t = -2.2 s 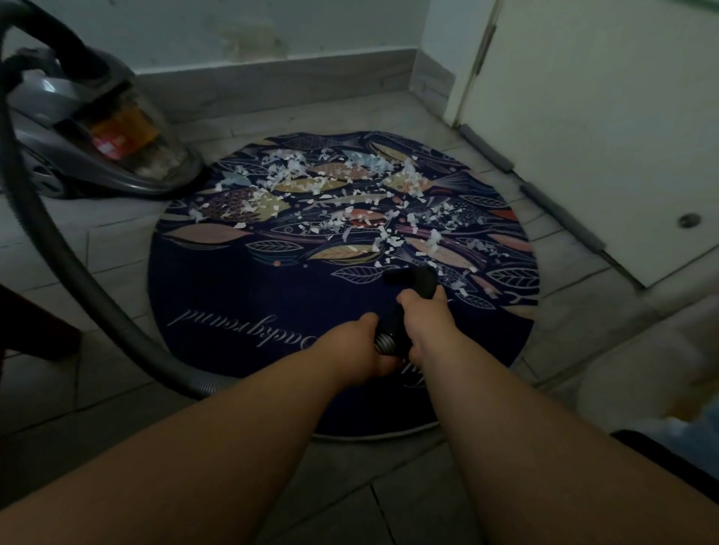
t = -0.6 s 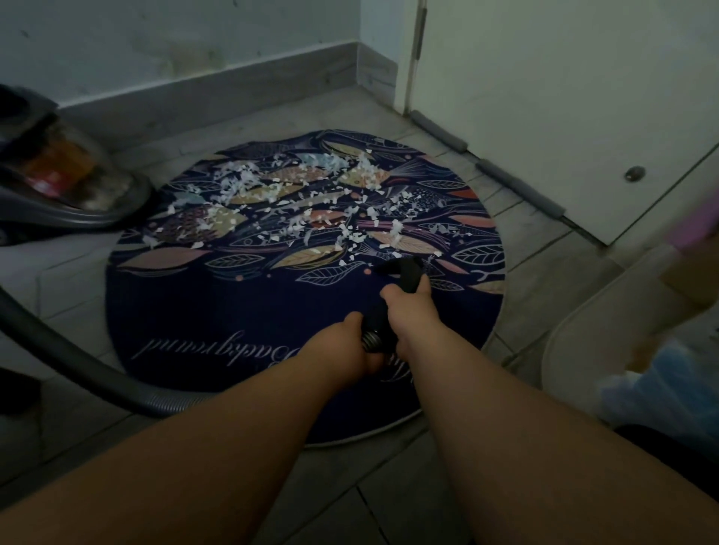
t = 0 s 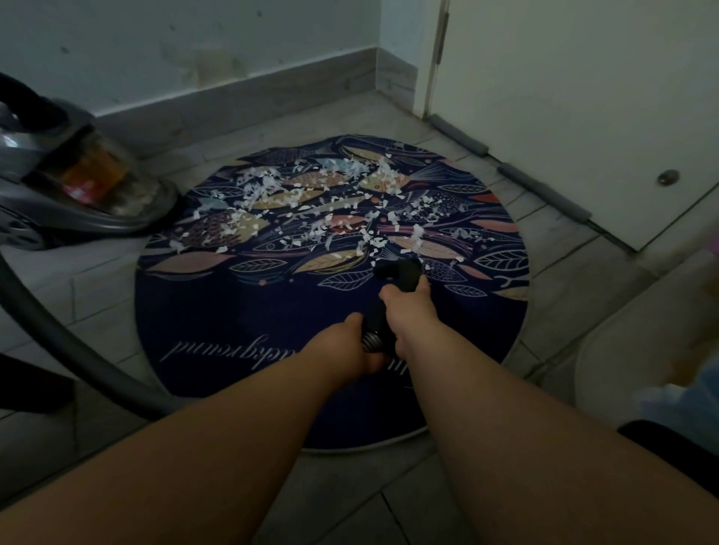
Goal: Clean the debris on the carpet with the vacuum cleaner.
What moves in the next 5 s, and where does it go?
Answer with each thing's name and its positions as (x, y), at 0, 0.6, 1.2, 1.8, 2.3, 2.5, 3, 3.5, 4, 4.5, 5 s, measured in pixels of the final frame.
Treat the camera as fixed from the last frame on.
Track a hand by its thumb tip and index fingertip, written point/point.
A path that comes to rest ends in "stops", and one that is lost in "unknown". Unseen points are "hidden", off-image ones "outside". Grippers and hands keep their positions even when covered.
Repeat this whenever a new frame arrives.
black vacuum nozzle with gray hose: (404, 275) (519, 299) (482, 275) (389, 257) (450, 261) (492, 269) (475, 256) (417, 247) (371, 248) (353, 244) (395, 216)
left hand: (388, 359)/(363, 332) (482, 377)/(463, 343) (457, 352)/(433, 326) (382, 333)/(357, 312) (430, 337)/(406, 313) (462, 341)/(440, 315) (451, 325)/(427, 303) (404, 321)/(379, 300) (366, 324)/(341, 306) (352, 319)/(326, 301) (395, 286)/(369, 262)
right hand: (385, 292)/(424, 278) (492, 311)/(536, 302) (460, 288)/(501, 277) (375, 271)/(411, 256) (432, 272)/(471, 265) (471, 279)/(516, 276) (453, 267)/(495, 258) (396, 262)/(428, 246) (354, 266)/(389, 248) (337, 262)/(370, 245) (375, 225)/(409, 216)

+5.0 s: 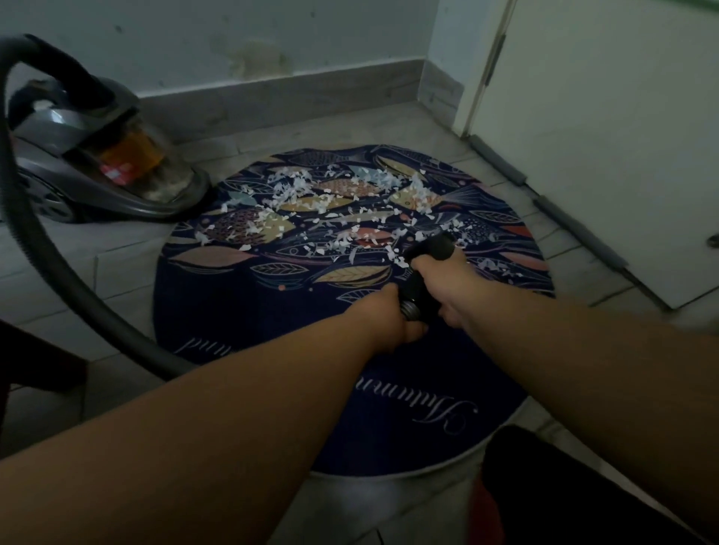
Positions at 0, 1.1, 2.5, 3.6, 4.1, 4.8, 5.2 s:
black vacuum nozzle with gray hose: (434, 249) (421, 255) (448, 250) (570, 281) (557, 270) (478, 248) (485, 250)
left hand: (426, 326)/(400, 293) (417, 326)/(393, 299) (438, 319)/(414, 293) (539, 342)/(515, 316) (531, 333)/(509, 309) (464, 316)/(440, 293) (471, 316)/(446, 295)
right hand: (410, 255)/(445, 248) (404, 270)/(426, 255) (429, 263)/(457, 251) (543, 292)/(575, 289) (523, 280)/(559, 271) (461, 261)/(491, 250) (467, 262)/(498, 251)

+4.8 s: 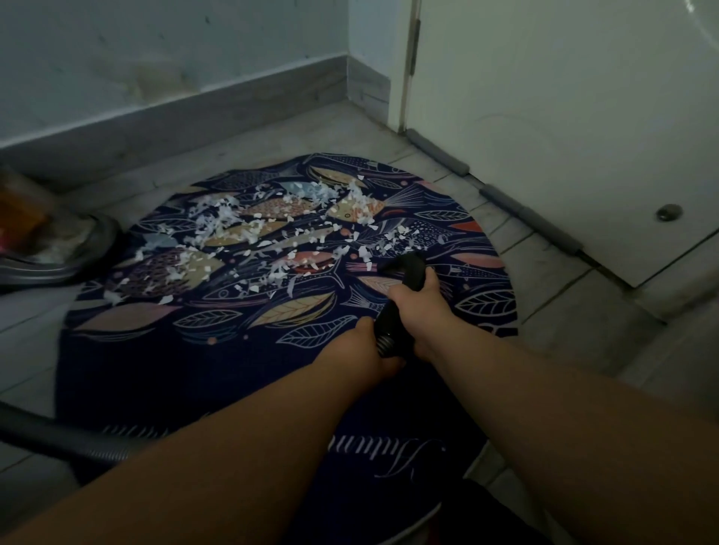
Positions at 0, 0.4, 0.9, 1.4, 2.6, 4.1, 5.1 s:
black vacuum nozzle with gray hose: (410, 272) (418, 273) (387, 265) (437, 260) (399, 248) (464, 247) (425, 224)
left hand: (402, 360)/(375, 332) (411, 358)/(383, 332) (384, 350)/(357, 328) (426, 348)/(400, 319) (398, 331)/(374, 308) (452, 329)/(430, 306) (423, 298)/(401, 281)
right hand: (393, 290)/(428, 268) (400, 290)/(436, 268) (369, 282)/(405, 258) (419, 277)/(455, 257) (382, 265)/(412, 243) (445, 265)/(478, 246) (412, 242)/(439, 222)

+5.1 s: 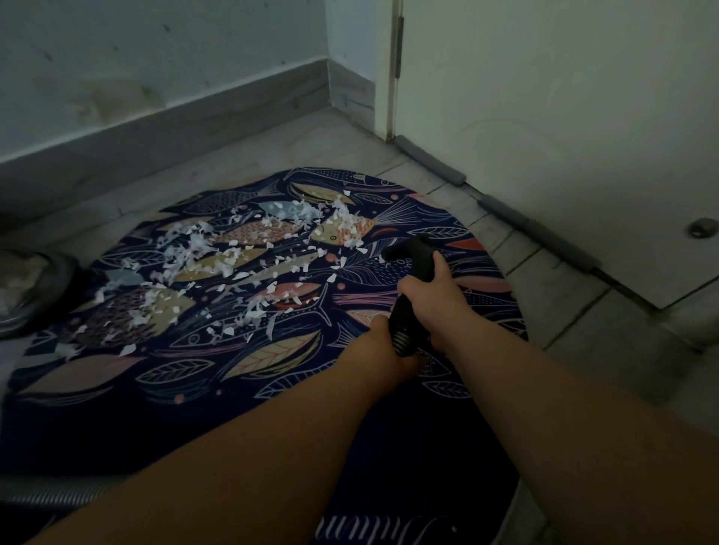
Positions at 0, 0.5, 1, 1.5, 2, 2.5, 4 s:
black vacuum nozzle with gray hose: (419, 260) (433, 261) (440, 266) (414, 267) (374, 270) (363, 276) (276, 343)
left hand: (420, 355)/(393, 330) (428, 357)/(401, 329) (434, 363)/(408, 335) (407, 359)/(382, 334) (380, 367)/(355, 339) (371, 375)/(345, 348) (303, 476)/(266, 436)
right hand: (404, 282)/(436, 253) (413, 279)/(449, 251) (420, 287)/(456, 259) (395, 287)/(431, 259) (360, 293)/(392, 259) (349, 298)/(379, 264) (260, 374)/(291, 322)

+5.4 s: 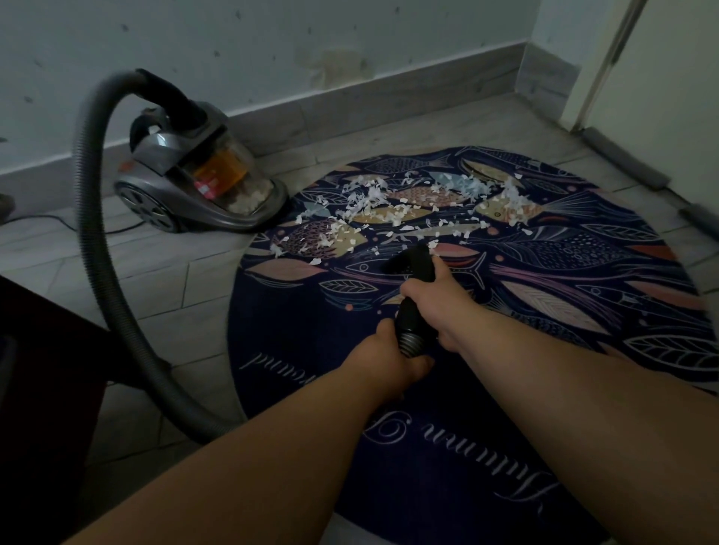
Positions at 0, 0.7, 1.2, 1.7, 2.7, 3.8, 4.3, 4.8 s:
black vacuum nozzle with gray hose: (419, 265) (453, 260) (493, 262) (457, 257) (426, 253) (401, 248) (472, 259) (464, 251)
left hand: (430, 359)/(399, 337) (460, 356)/(428, 332) (495, 359)/(461, 327) (465, 353)/(432, 327) (428, 344)/(401, 323) (413, 335)/(384, 313) (479, 355)/(448, 323) (463, 340)/(433, 312)
right hand: (402, 288)/(432, 255) (435, 283)/(455, 256) (474, 280)/(510, 252) (439, 278)/(465, 248) (410, 272)/(442, 246) (386, 269)/(412, 244) (453, 279)/(477, 254) (443, 271)/(470, 245)

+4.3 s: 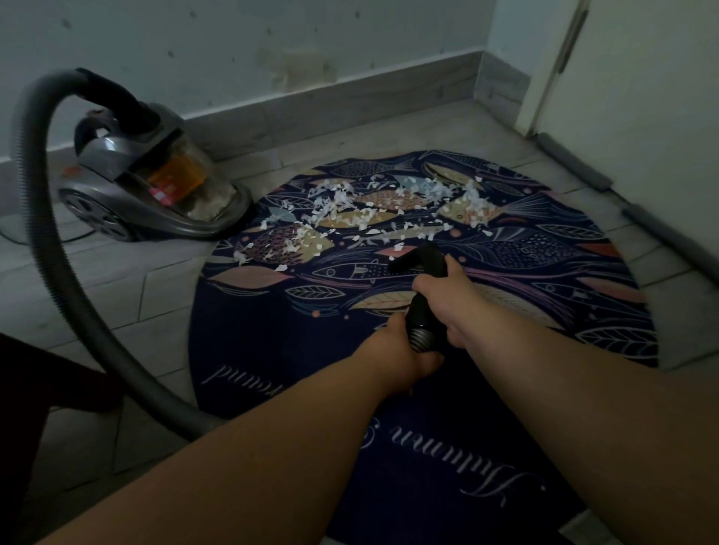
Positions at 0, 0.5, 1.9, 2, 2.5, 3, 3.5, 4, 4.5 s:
black vacuum nozzle with gray hose: (431, 263) (424, 255) (305, 209) (299, 212) (303, 233) (292, 238) (252, 259) (276, 238) (240, 237)
left hand: (440, 357)/(410, 326) (424, 343)/(396, 316) (300, 311)/(278, 268) (298, 308)/(276, 267) (290, 315)/(285, 283) (280, 321)/(275, 289) (245, 343)/(236, 312) (262, 318)/(256, 286) (235, 313)/(228, 290)
right hand: (414, 283)/(437, 257) (405, 275)/(431, 248) (261, 236)/(324, 206) (261, 239)/(320, 209) (280, 258)/(325, 233) (272, 262)/(311, 240) (230, 281)/(278, 256) (254, 261)/(298, 239) (221, 260)/(253, 238)

